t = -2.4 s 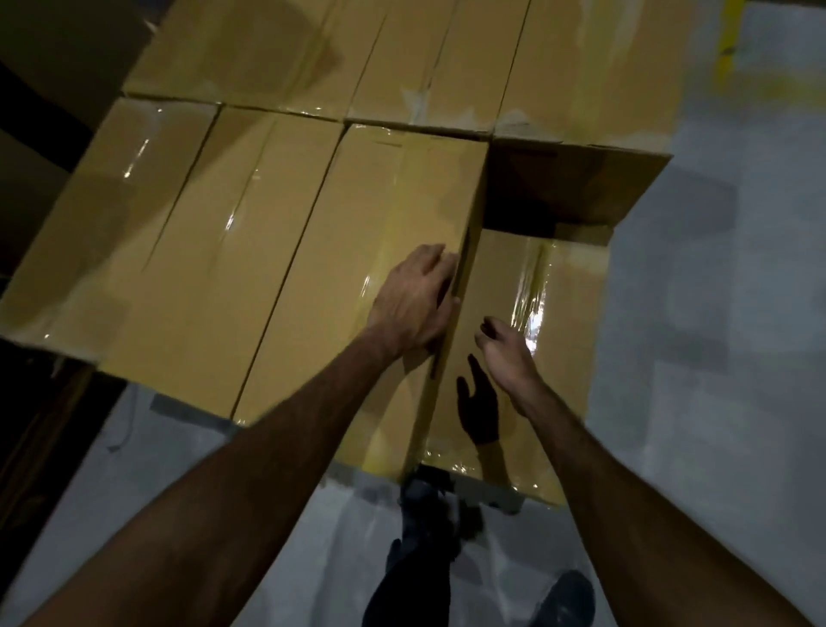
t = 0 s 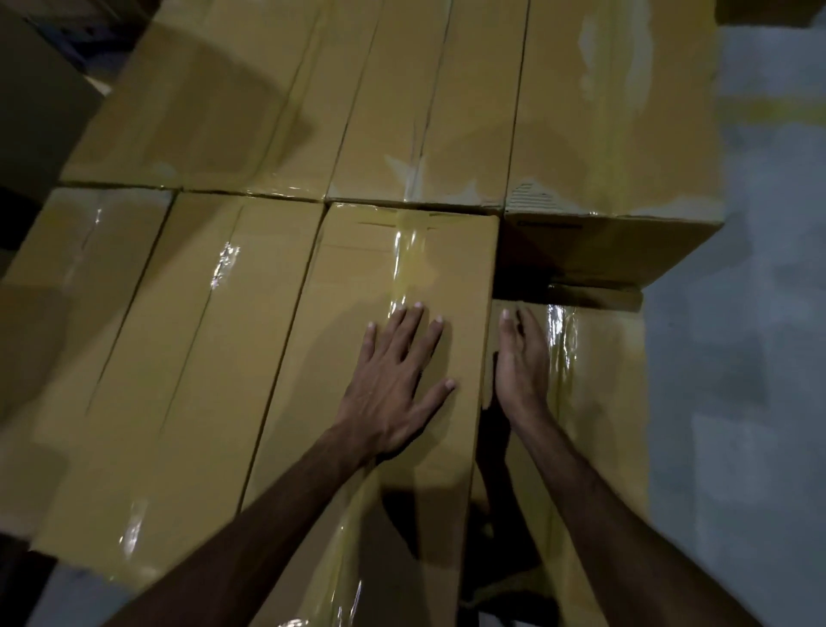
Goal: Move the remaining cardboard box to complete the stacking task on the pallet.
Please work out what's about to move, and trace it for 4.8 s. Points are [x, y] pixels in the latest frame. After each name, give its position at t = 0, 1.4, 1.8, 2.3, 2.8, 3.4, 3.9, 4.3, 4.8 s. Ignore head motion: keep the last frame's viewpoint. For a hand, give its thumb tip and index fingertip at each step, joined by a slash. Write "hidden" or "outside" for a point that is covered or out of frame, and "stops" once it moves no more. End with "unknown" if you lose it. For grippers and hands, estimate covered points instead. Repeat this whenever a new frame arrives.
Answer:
left hand: [449, 375]/[433, 316] [282, 573]/[201, 611] [270, 617]/outside unknown
right hand: [505, 310]/[510, 301] [396, 451]/[401, 381] [448, 522]/[445, 435] unknown

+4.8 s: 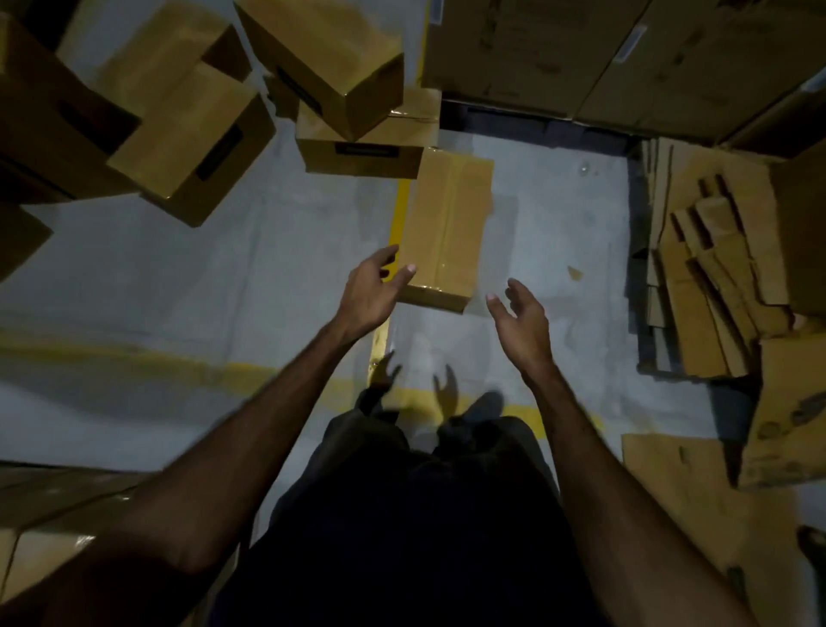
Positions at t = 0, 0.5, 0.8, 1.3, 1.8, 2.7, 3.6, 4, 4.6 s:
taped Crompton cardboard box: [447, 229] [447, 229] [447, 229] [448, 225] [434, 294] [424, 507] outside outside outside
left hand: [413, 265]/[395, 246] [429, 255]/[408, 258] [414, 264]/[397, 267] [412, 260]/[411, 272] [382, 242]/[379, 264] outside unknown
right hand: [489, 293]/[510, 280] [502, 248]/[510, 246] [478, 265]/[487, 263] [469, 265]/[474, 262] [475, 220]/[476, 229] [416, 420]/[413, 412] outside unknown

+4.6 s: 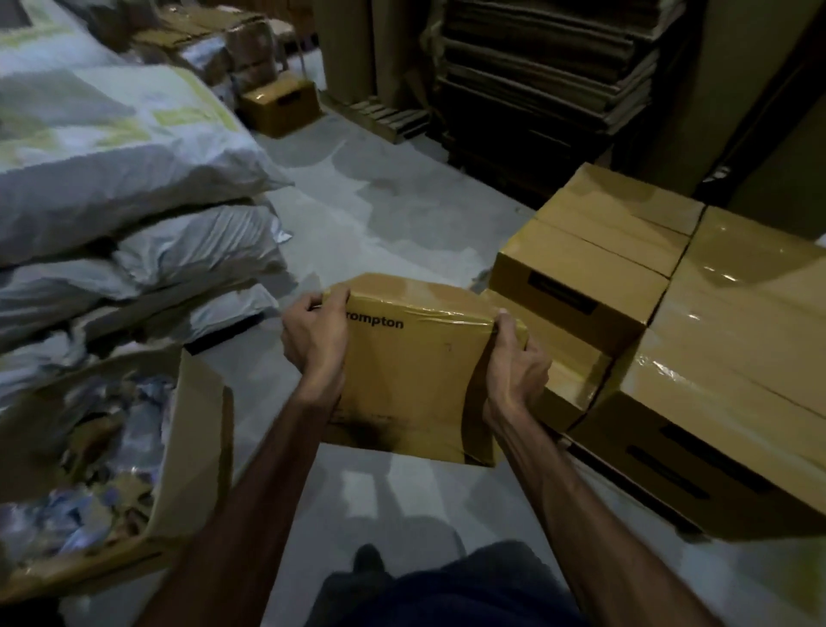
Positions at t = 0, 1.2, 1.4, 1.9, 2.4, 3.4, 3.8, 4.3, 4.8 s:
taped Crompton cardboard box: [413, 368] [427, 251] [436, 252] [473, 250] [507, 273] [522, 294] [529, 305] [540, 310] [540, 313]
left hand: [336, 282]/[341, 305] [474, 174]/[461, 184] [473, 179]/[469, 187] [485, 190]/[486, 195] [495, 209]/[503, 219] [485, 240]/[499, 244] [488, 248]/[499, 254] [494, 250]/[497, 254] [494, 251]/[497, 255]
right hand: [510, 306]/[514, 322] [469, 265]/[451, 267] [442, 260]/[435, 262] [436, 261]/[437, 256] [448, 272]/[455, 295] [456, 276]/[470, 291] [459, 287]/[476, 300] [470, 290]/[484, 305] [469, 293]/[480, 311]

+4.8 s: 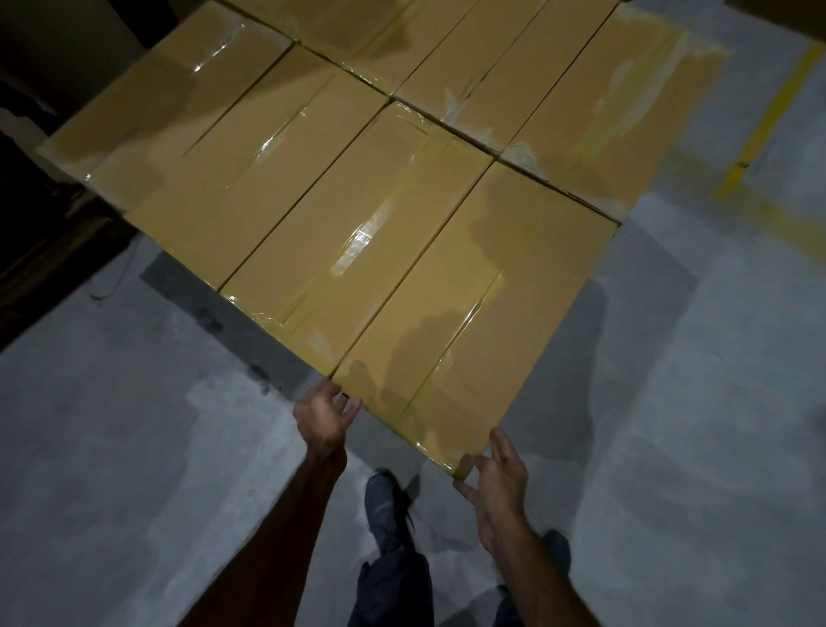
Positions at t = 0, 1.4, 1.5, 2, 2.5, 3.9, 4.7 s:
left hand: [339, 391]/[347, 384] [523, 592]/[491, 553] [531, 595]/[503, 561] [450, 537]/[449, 537] [417, 488]/[424, 486] [433, 448]/[437, 444] [443, 475]/[444, 442]
right hand: [472, 460]/[493, 430] [695, 553]/[677, 494] [706, 554]/[685, 492] [526, 528]/[493, 474] [418, 474]/[378, 453] [383, 432]/[375, 404] [469, 477]/[433, 458]

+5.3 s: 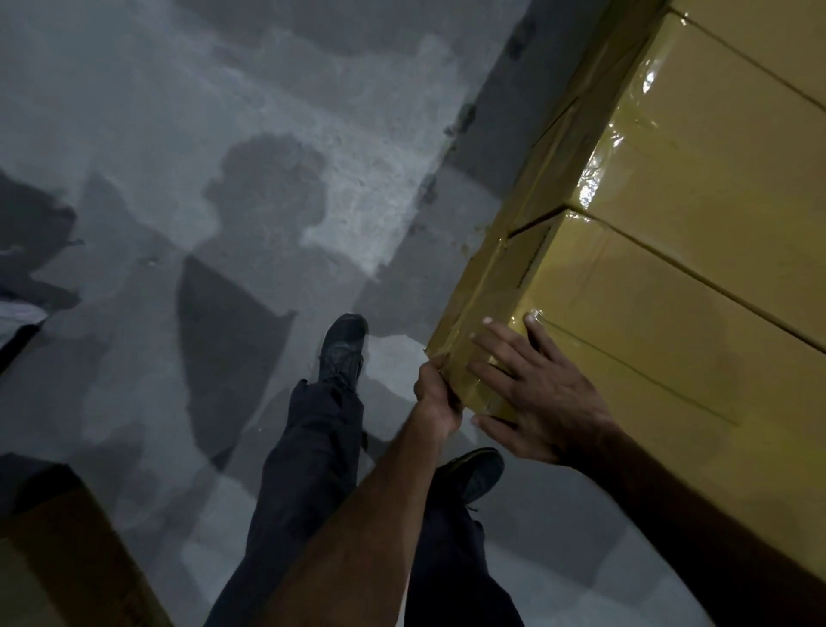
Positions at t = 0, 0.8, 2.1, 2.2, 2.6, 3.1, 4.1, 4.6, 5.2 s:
left hand: [444, 359]/[462, 360] [440, 369]/[465, 374] [448, 374]/[452, 365] [449, 379]/[452, 366] [450, 378]/[450, 368] [465, 394]/[453, 365] [463, 387]/[451, 358] [462, 385]/[456, 369] [418, 344]/[450, 343]
right hand: [478, 412]/[477, 358] [544, 461]/[574, 438] [576, 450]/[594, 446] [575, 449]/[593, 445] [574, 447]/[592, 444] [578, 443]/[619, 458] [607, 462]/[647, 483] [641, 480]/[677, 492] [663, 538]/[704, 547]

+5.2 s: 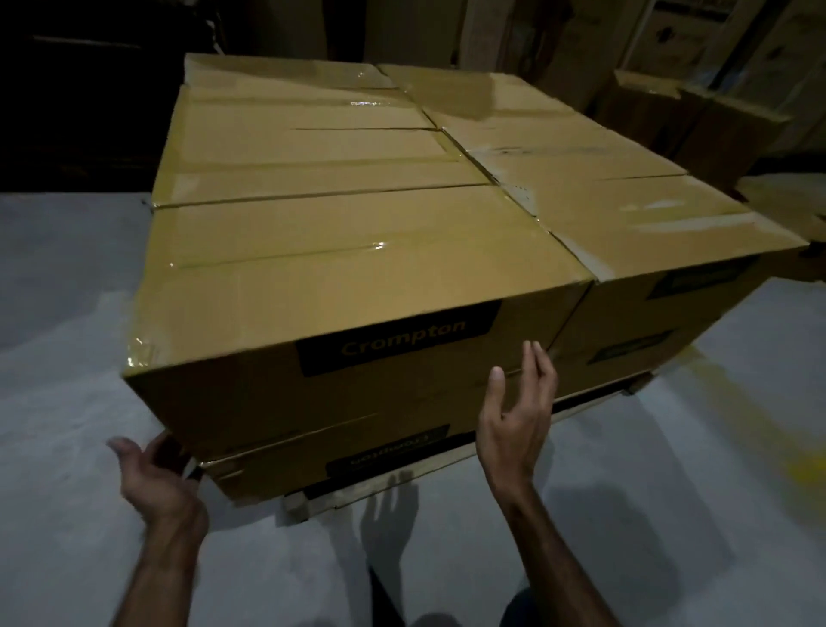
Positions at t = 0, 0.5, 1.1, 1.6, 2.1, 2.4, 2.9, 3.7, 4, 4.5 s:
left hand: [117, 438]/[186, 422] outside/[27, 253] unknown
right hand: [501, 368]/[529, 342] [465, 230]/[474, 221] outside outside outside unknown

